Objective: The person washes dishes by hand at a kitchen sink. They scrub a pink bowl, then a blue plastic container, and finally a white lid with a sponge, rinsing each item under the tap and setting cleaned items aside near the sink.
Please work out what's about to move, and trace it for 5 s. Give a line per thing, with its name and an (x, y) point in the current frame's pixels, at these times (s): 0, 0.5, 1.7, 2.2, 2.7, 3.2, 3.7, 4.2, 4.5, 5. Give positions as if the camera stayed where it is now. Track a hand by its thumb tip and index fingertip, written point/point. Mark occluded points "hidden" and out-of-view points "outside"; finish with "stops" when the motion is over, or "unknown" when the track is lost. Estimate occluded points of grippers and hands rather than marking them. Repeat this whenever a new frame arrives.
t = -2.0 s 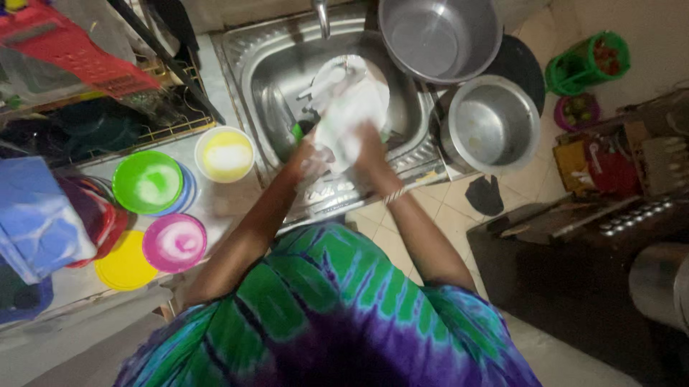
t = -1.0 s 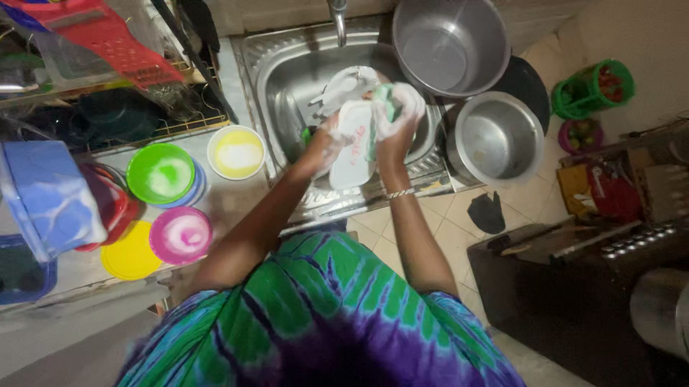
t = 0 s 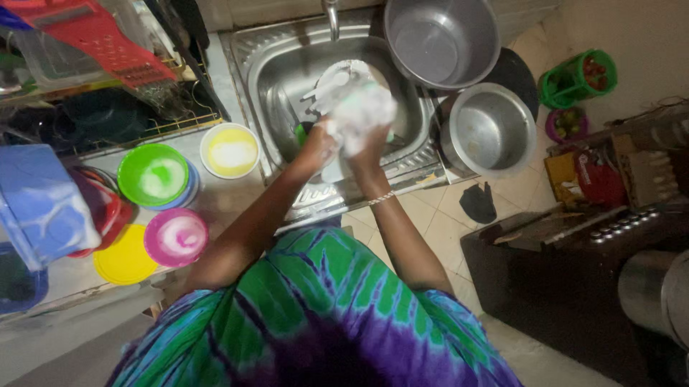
white lid with red lettering: (350, 127) (345, 127) (341, 135) (330, 142) (329, 142) (337, 133) (358, 139) (349, 115) (337, 89) (334, 84)
green sponge cloth: (364, 105) (380, 101) (369, 137) (339, 114) (334, 151) (363, 149) (423, 91) (435, 108) (420, 141) (421, 119)
left hand: (345, 119)/(350, 111) (339, 114)/(343, 103) (306, 144)/(310, 129) (322, 152)/(328, 143) (308, 161)/(314, 153) (322, 167)/(327, 160) (342, 168)/(345, 171) (342, 155)/(339, 136) (326, 119)/(319, 101) (313, 92)/(311, 83)
right hand: (352, 114)/(361, 100) (366, 103)/(372, 96) (371, 121)/(375, 107) (344, 130)/(350, 128) (332, 146)/(334, 138) (339, 150)/(341, 143) (375, 118)/(373, 114) (390, 93)/(391, 74) (398, 125)/(399, 121) (377, 38)/(383, 25)

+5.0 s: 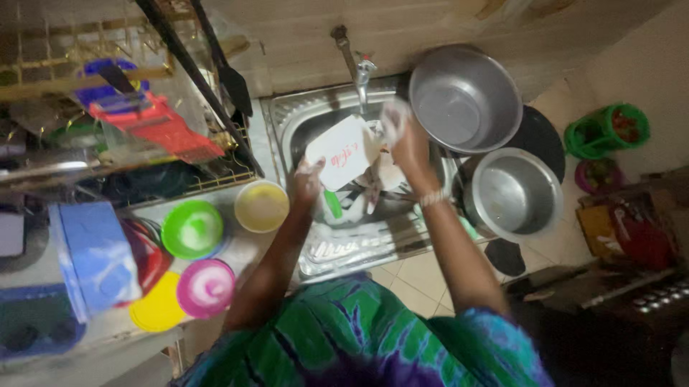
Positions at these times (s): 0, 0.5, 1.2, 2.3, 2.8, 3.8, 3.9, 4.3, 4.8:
white lid with red lettering: (342, 153) (341, 144) (337, 142) (349, 143) (359, 129) (343, 146) (346, 146) (348, 136) (332, 130)
metal tap handle: (366, 61) (378, 54) (364, 49) stops
left hand: (322, 160)/(320, 151) (314, 143)/(321, 141) (320, 148)/(312, 142) (323, 144)/(325, 140) (326, 140)/(342, 137) (315, 154)/(322, 144) (311, 157)/(324, 149) (312, 145)/(322, 134) (319, 155)/(311, 139)
right hand: (382, 117)/(388, 106) (370, 58)/(381, 60) (382, 105)/(378, 111) (346, 136)/(369, 110) (329, 154)/(332, 128) (348, 164)/(351, 166) (350, 169)/(353, 169) (355, 158)/(357, 159) (366, 105)/(357, 110)

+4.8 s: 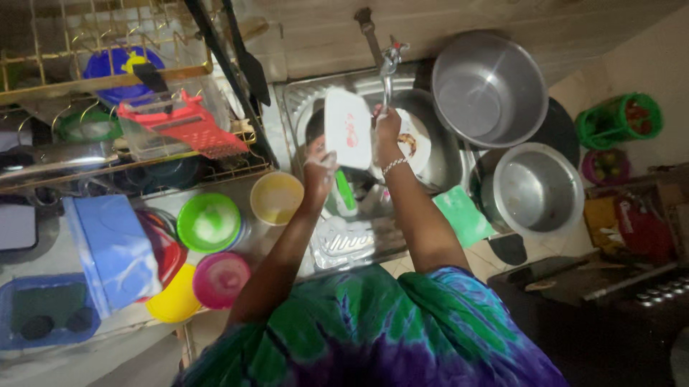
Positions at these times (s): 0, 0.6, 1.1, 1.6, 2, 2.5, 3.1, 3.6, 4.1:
white lid with red lettering: (348, 128) (350, 128) (394, 153) (402, 163) (396, 171) (392, 147) (377, 144) (379, 143) (380, 138)
left hand: (334, 154)/(326, 138) (334, 150)/(328, 137) (374, 121)/(376, 118) (384, 105)/(378, 110) (383, 102)/(374, 103) (383, 109)/(385, 122) (357, 110)/(358, 113) (343, 123)/(345, 119) (353, 116)/(353, 109)
right hand: (382, 101)/(373, 106) (366, 126)/(362, 124) (402, 160)/(414, 145) (405, 170)/(416, 154) (404, 174)/(413, 156) (404, 172)/(404, 151) (393, 169)/(409, 152) (405, 167)/(402, 164) (402, 162)/(396, 160)

